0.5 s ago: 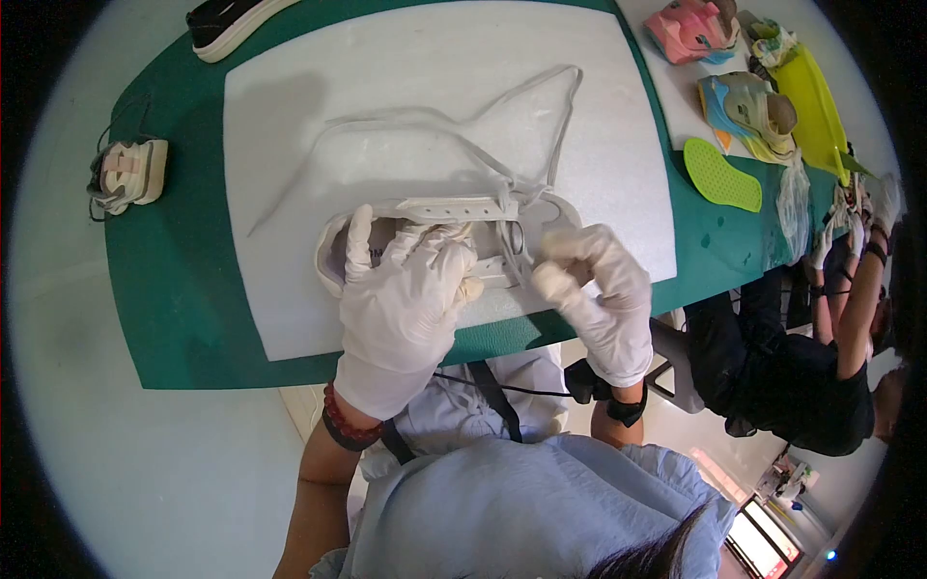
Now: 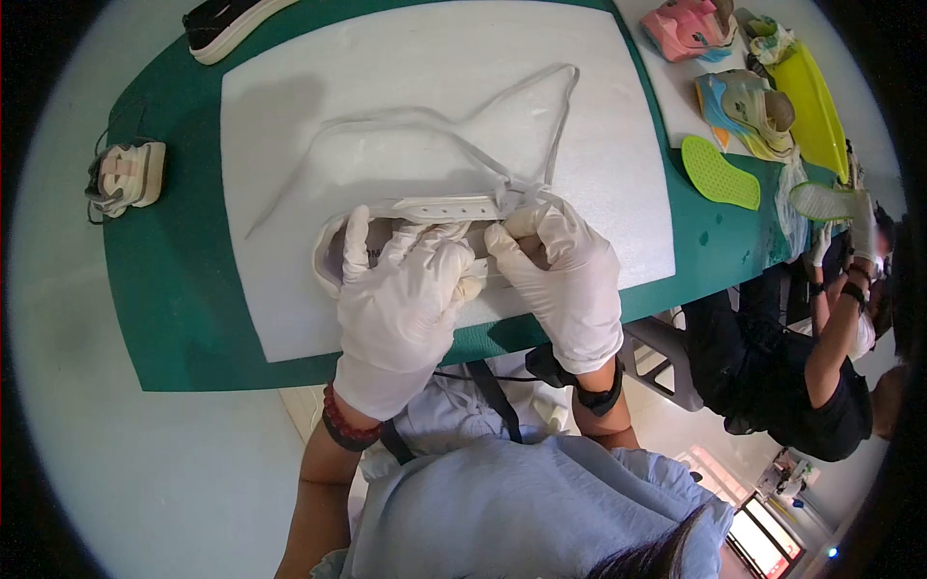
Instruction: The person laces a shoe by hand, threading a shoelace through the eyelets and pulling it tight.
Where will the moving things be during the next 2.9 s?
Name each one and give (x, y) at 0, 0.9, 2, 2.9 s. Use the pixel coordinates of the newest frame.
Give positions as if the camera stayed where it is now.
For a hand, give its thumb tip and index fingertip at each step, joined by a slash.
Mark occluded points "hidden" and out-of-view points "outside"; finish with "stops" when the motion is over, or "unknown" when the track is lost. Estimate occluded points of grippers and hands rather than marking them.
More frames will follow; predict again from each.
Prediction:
white shoelace: (510, 187) (508, 201) (498, 243) (520, 199)
right hand: (496, 237)/(512, 235) (512, 287)/(537, 289) (494, 211)/(508, 204) (583, 123)/(618, 81)

